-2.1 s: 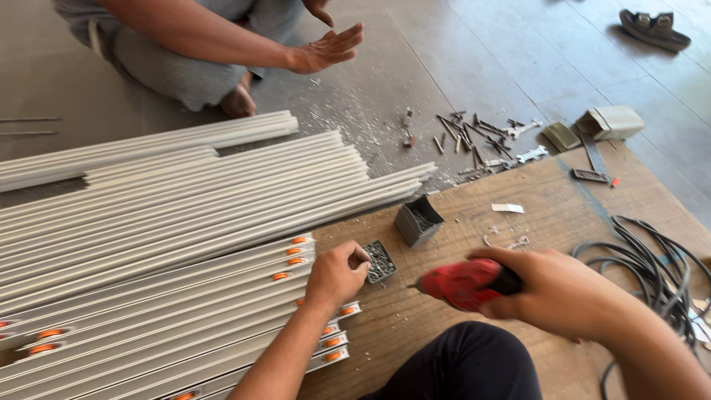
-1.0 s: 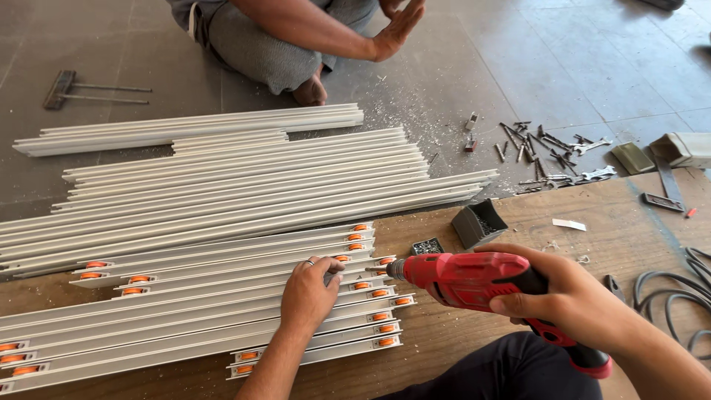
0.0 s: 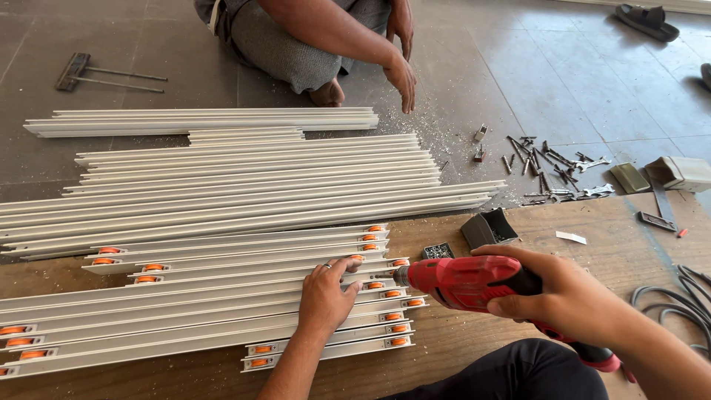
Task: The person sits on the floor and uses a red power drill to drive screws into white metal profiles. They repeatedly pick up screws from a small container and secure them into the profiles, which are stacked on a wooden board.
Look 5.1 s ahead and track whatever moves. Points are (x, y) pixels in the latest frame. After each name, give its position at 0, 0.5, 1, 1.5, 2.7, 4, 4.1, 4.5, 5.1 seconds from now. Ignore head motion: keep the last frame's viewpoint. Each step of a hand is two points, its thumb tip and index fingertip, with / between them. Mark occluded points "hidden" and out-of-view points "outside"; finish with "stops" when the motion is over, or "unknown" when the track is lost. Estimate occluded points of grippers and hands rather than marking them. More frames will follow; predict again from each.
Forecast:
red power drill: (478, 284) (494, 281) (504, 284) (505, 279) (460, 275) (423, 255) (426, 260) (424, 267) (425, 267)
small metal screw: hidden (362, 267) (359, 262) (352, 254) hidden hidden hidden hidden hidden
left hand: (361, 286)/(358, 262) (367, 285)/(364, 264) (352, 263)/(359, 261) (346, 256)/(351, 258) (371, 318)/(382, 291) (403, 225)/(418, 204) (422, 221)/(434, 196) (425, 229)/(433, 200) (422, 234)/(424, 205)
right hand: (489, 307)/(478, 256) (506, 306)/(492, 250) (520, 310)/(512, 258) (523, 310)/(509, 250) (484, 298)/(463, 250) (428, 289)/(435, 246) (421, 296)/(433, 258) (426, 298)/(428, 268) (430, 301)/(438, 274)

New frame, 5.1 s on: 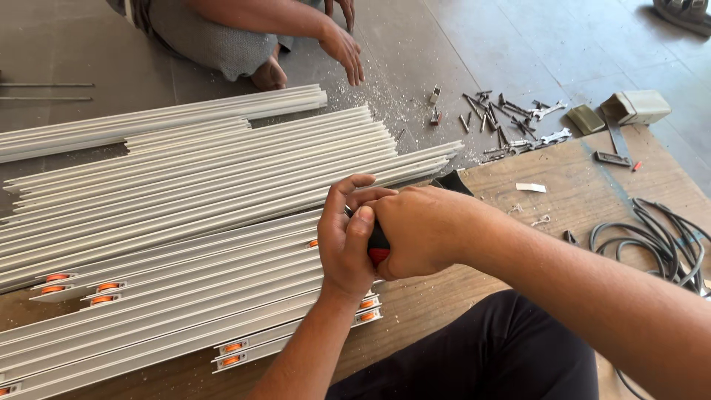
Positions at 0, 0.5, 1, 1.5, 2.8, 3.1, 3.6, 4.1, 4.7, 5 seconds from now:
red power drill: (378, 242) (395, 244) (529, 208) (507, 231) (452, 266) (467, 263) (402, 243) (377, 237) (377, 234) (360, 233)
small metal screw: hidden hidden hidden (400, 222) (304, 242) (322, 246) hidden hidden hidden hidden
left hand: (366, 209)/(371, 178) (343, 199)/(352, 189) (402, 240)/(402, 240) (399, 219)/(397, 218) (293, 240)/(303, 240) (316, 247)/(322, 244) (331, 289)/(336, 260) (336, 288)/(339, 263) (339, 291)/(343, 260) (328, 238)/(333, 221)
right hand: (386, 275)/(394, 247) (418, 277)/(394, 230) (524, 238)/(539, 194) (514, 259)/(519, 217) (470, 308)/(455, 235) (485, 299)/(470, 235) (416, 268)/(411, 214) (382, 265)/(380, 213) (384, 264)/(375, 220) (373, 261)/(371, 225)

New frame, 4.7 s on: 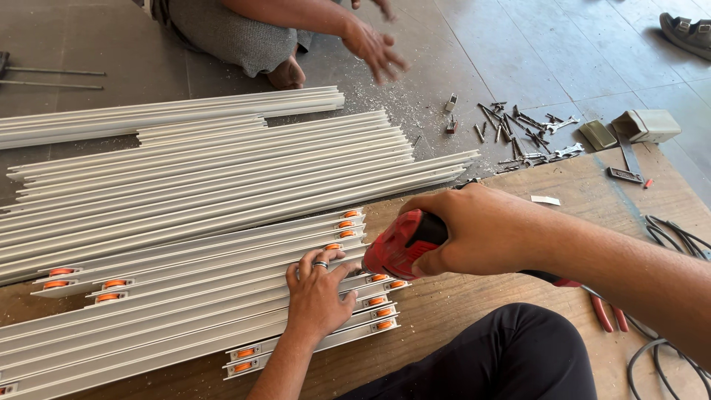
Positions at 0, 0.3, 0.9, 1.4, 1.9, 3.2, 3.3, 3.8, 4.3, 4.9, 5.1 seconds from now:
red power drill: (404, 244) (388, 243) (393, 246) (391, 248) (432, 242) (470, 206) (468, 203) (467, 201) (463, 200) stops
bunch of white profiles with orange rollers: (194, 333) (194, 333) (194, 333) (194, 333) (191, 333) (189, 370) (192, 368) (199, 365) stops
long white profile with orange rollers: (167, 304) (167, 304) (167, 304) (167, 304) (167, 304) (167, 304) (167, 304) (167, 304) (167, 304) (190, 301) (195, 300)
long white profile with orange rollers: (164, 293) (164, 293) (164, 293) (164, 293) (164, 293) (164, 293) (164, 293) (164, 293) (164, 293) (187, 290) (193, 288)
left hand: (353, 299)/(357, 267) (349, 245)/(353, 228) (386, 206)/(409, 189) (376, 213)/(398, 195) (350, 274)/(340, 260) (348, 339)/(335, 322) (351, 339)/(339, 320) (392, 260)/(385, 238) (390, 253)/(382, 249) (400, 251)/(394, 238) (402, 257)/(396, 243)
right hand: (413, 275)/(402, 230) (402, 272)/(397, 235) (405, 277)/(414, 254) (405, 275)/(417, 254) (452, 277)/(427, 223) (464, 224)/(486, 195) (463, 223)/(484, 195) (462, 222)/(483, 193) (459, 221)/(477, 193) stops

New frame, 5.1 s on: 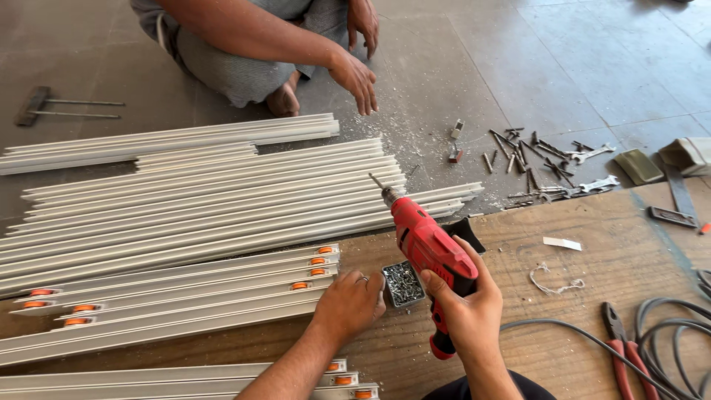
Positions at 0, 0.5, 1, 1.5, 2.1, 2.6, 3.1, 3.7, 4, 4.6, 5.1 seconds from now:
red power drill: (433, 249) (434, 249) (427, 284) (409, 330) (422, 343) (472, 349) (399, 330) (359, 331) (348, 332) (350, 327) (329, 331)
small metal screw: hidden hidden (277, 252) (247, 271) (276, 291) (321, 312) hidden hidden hidden hidden hidden
long white profile with orange rollers: (161, 331) (165, 346) stops
long white profile with orange rollers: (159, 319) (163, 333) stops
left hand: (379, 300)/(374, 284) (385, 318)/(378, 309) (274, 260)/(282, 253) (240, 270)/(252, 265) (268, 290)/(281, 289) (313, 314)/(323, 308) (336, 359)/(342, 325) (336, 356)/(342, 325) (337, 356)/(341, 324) (337, 352)/(337, 320) (306, 291)/(323, 264)
right hand: (426, 273)/(452, 240) (429, 275)/(452, 241) (440, 324)/(449, 267) (429, 377)/(431, 299) (450, 399)/(437, 308) (492, 393)/(486, 312) (401, 376)/(403, 289) (355, 376)/(368, 290) (348, 380)/(354, 290) (357, 374)/(358, 311) (340, 376)/(356, 320)

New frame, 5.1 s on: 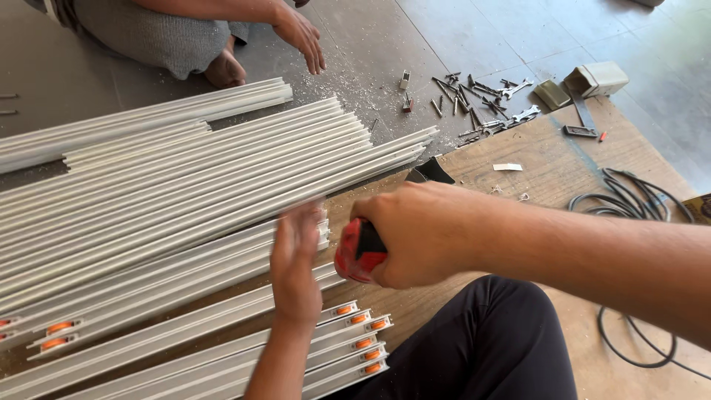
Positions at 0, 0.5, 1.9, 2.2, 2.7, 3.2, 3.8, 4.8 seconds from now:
red power drill: (359, 251) (367, 246) (469, 199) (464, 203) (469, 202) (467, 209) (443, 242) (437, 249)
small metal screw: hidden hidden hidden hidden hidden hidden (305, 209) (292, 222)
left hand: (321, 231)/(326, 207) (348, 202)/(374, 183) (361, 245)/(360, 235) (382, 230)/(380, 231) (381, 229)/(380, 227) (372, 207)/(370, 207) (296, 204)/(304, 207) (282, 217)/(289, 220)
right hand: (381, 281)/(378, 238) (373, 283)/(383, 251) (472, 232)/(473, 175) (460, 230)/(480, 188) (466, 229)/(479, 189) (469, 241)/(482, 194) (461, 282)/(453, 214) (457, 289)/(445, 222)

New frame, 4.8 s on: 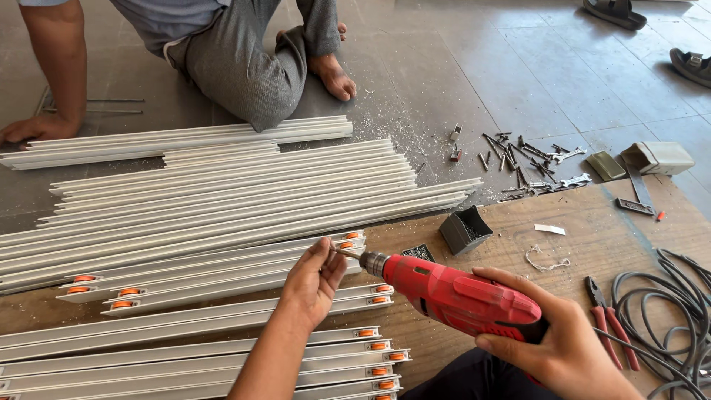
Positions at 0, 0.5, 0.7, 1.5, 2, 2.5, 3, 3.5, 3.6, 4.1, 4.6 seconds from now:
red power drill: (467, 300) (494, 288) (470, 277) (427, 267) (420, 265) (420, 265) (408, 271) (403, 274) stops
small metal screw: (332, 247) (371, 277) hidden hidden hidden hidden hidden hidden hidden hidden hidden
long white profile with orange rollers: (181, 319) (181, 319) (181, 319) (201, 325) (217, 321) (229, 319) (227, 319) (212, 322) (210, 322) stops
left hand: (325, 241)/(330, 244) (360, 289)/(372, 273) (375, 314)/(382, 282) (375, 316)/(380, 287) (374, 312)/(378, 282) (373, 315)/(372, 286) (373, 315)/(369, 281) (366, 320)/(361, 290) stops
right hand: (481, 344)/(478, 276) (520, 323)/(502, 260) (484, 306)/(470, 244) (437, 296)/(424, 238) (434, 294)/(418, 244) (437, 298)/(415, 249) (431, 295)/(408, 260) (432, 303)/(397, 254) (430, 305)/(395, 255) (432, 305)/(394, 252) (436, 299)/(393, 254)

